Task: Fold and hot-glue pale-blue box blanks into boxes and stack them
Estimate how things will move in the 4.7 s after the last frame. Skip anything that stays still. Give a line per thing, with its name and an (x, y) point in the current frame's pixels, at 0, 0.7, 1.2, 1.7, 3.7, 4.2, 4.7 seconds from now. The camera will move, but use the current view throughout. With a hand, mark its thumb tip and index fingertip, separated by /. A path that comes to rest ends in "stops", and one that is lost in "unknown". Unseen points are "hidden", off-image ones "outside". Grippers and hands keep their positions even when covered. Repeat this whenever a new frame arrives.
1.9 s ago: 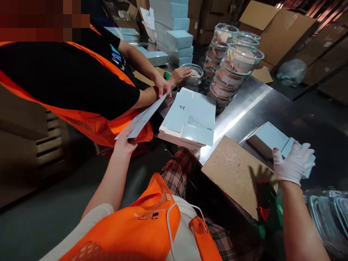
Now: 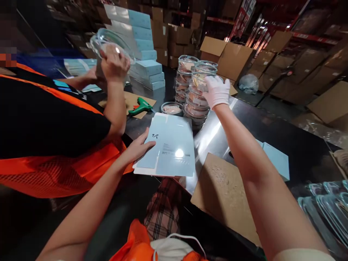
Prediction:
pale-blue folding box: (167, 145) (167, 144) (163, 143) (156, 147) (192, 235) (242, 231) outside
left hand: (154, 141)/(150, 127) (154, 138)/(151, 125) (151, 130)/(148, 124) (151, 125)/(150, 115) (179, 241)/(184, 209) (205, 256)/(202, 194) unknown
right hand: (201, 90)/(205, 78) (222, 95)/(222, 85) (241, 201)/(243, 181) outside/(290, 255) outside/(259, 257) (243, 234)/(246, 208) outside

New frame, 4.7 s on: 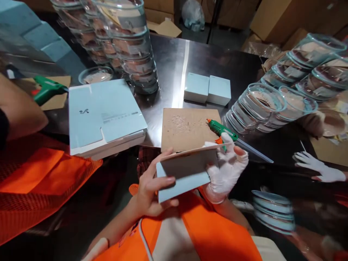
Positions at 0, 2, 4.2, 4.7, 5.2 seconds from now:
pale-blue folding box: (186, 173) (190, 149) hidden (200, 154) (188, 151)
green hot glue gun: (222, 131) (228, 151) (210, 127) stops
right hand: (205, 161)/(229, 145) (215, 161)/(218, 162) unknown

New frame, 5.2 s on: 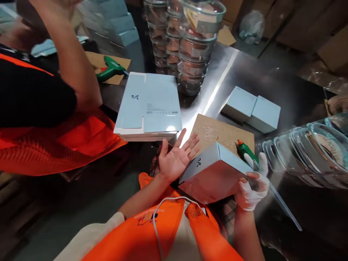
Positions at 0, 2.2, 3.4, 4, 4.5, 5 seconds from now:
pale-blue folding box: (213, 174) (212, 179) (208, 166) (203, 170) (223, 152) (247, 161)
left hand: (165, 137)/(189, 126) (184, 161)/(187, 151) (199, 183)/(192, 150) (196, 182)/(187, 157) (203, 149)/(211, 152) (215, 204)/(211, 139)
right hand: (238, 176)/(245, 176) (234, 174)/(241, 173) (220, 168)/(229, 154) (211, 171)/(210, 164) (235, 212)/(250, 195) (277, 181)/(284, 182)

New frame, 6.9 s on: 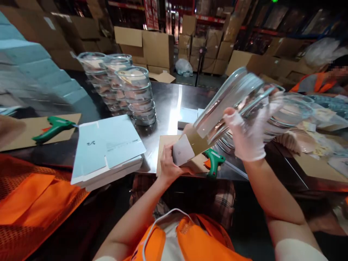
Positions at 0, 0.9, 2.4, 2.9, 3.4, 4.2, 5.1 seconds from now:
pale-blue folding box: (188, 147) (179, 154) (181, 169) (179, 172) (178, 172) (174, 175) (169, 111)
green hot glue gun: (215, 160) (215, 160) (204, 176) (207, 163) (210, 153) (207, 150) (207, 150)
left hand: (193, 167)/(176, 144) (169, 168)/(166, 156) (181, 171)/(178, 166) (177, 172)/(173, 167) (171, 166)/(167, 162) (169, 167)/(167, 166) (166, 109)/(163, 108)
right hand: (217, 116)/(254, 82) (191, 153)/(203, 139) (193, 188)/(195, 186) unknown

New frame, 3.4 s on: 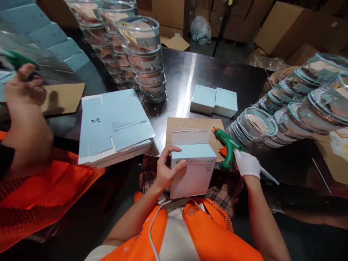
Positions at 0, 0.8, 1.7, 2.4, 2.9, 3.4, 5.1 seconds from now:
pale-blue folding box: (192, 165) (188, 169) (182, 89) (182, 95) (182, 94) (181, 96) (181, 96)
pale-blue folding box: (114, 123) (114, 123) (114, 123) (114, 123) (114, 123) (95, 122) (199, 172)
left hand: (185, 160)/(179, 152) (183, 160)/(179, 157) (180, 86)/(175, 85) (195, 110)/(196, 97) (200, 116)/(205, 98) (59, 110)/(38, 102) (188, 184)/(184, 167)
right hand: (229, 144)/(230, 155) (202, 167)/(197, 159) (207, 106)/(211, 99) (209, 111)/(211, 97) (215, 107)/(220, 101) (205, 144)/(205, 129) (216, 174)/(216, 159)

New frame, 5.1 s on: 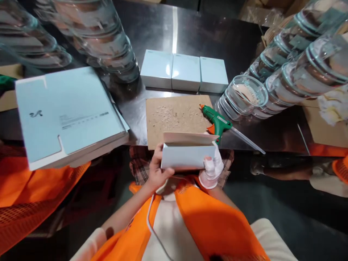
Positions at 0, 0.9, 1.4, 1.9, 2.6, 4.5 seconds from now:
pale-blue folding box: (188, 154) (173, 142) (189, 139) (181, 143) (184, 146) (234, 86)
green hot glue gun: (216, 120) (244, 117) (234, 128) (225, 138) (217, 124) (217, 124)
left hand: (174, 169)/(169, 152) (164, 149)/(157, 141) (183, 150)/(177, 142) (174, 151)/(167, 144) (173, 151)/(168, 141) (215, 82)/(240, 85)
right hand: (204, 155)/(204, 139) (232, 133)/(240, 133) unknown

